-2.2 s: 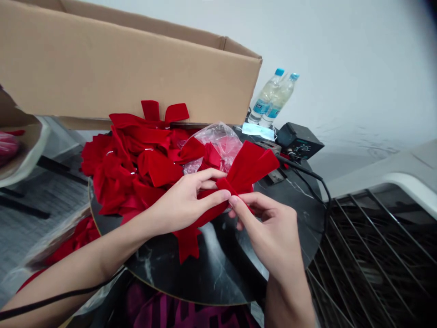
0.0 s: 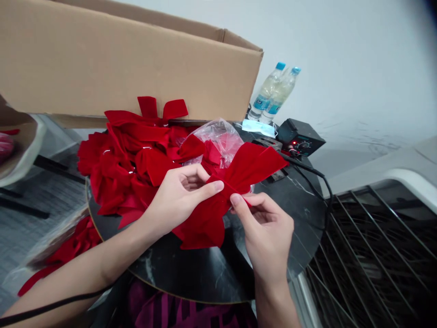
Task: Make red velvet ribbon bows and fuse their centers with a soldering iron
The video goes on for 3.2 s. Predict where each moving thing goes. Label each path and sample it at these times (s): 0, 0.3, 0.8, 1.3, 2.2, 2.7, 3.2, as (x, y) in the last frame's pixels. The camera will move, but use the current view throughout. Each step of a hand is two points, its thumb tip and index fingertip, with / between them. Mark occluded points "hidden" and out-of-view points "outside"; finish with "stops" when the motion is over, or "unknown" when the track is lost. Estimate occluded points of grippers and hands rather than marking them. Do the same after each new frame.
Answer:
red velvet ribbon bow: (227, 189) (225, 187) (227, 192) (229, 192) (218, 212) (213, 198) (218, 193)
left hand: (226, 192)/(211, 189) (226, 187)/(207, 187) (226, 191)/(209, 179) (226, 192)/(227, 185) (226, 191)/(221, 213) (221, 192)/(211, 188) (220, 186)/(209, 171)
right hand: (234, 196)/(237, 206) (230, 195)/(234, 202) (232, 201)/(238, 209) (234, 200)/(239, 200) (249, 225)/(231, 226) (239, 239)/(234, 242) unknown

